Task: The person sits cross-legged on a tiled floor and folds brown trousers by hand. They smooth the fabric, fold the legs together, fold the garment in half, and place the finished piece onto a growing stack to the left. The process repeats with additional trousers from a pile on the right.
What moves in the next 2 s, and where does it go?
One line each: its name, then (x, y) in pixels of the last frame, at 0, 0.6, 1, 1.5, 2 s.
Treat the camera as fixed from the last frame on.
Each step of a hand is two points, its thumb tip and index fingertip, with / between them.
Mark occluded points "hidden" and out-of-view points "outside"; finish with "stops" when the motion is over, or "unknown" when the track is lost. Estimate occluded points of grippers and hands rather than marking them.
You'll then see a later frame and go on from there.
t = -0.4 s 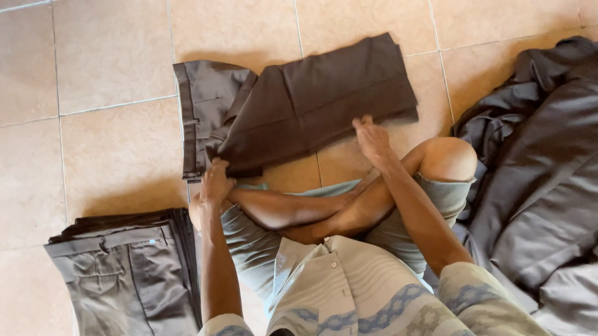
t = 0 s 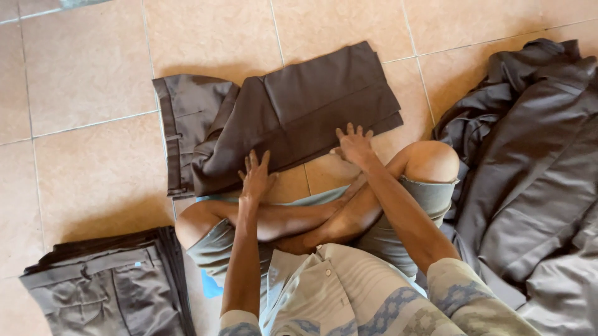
brown trousers: (276, 119) (244, 125) stops
left hand: (275, 175)/(267, 151) (238, 177)/(229, 161) (249, 172)/(245, 170) (245, 172)/(245, 171) (245, 179)/(246, 175)
right hand: (336, 150)/(338, 130) (350, 126)/(358, 120) (358, 120)/(365, 119) (358, 118)/(361, 118) (362, 133)/(363, 134)

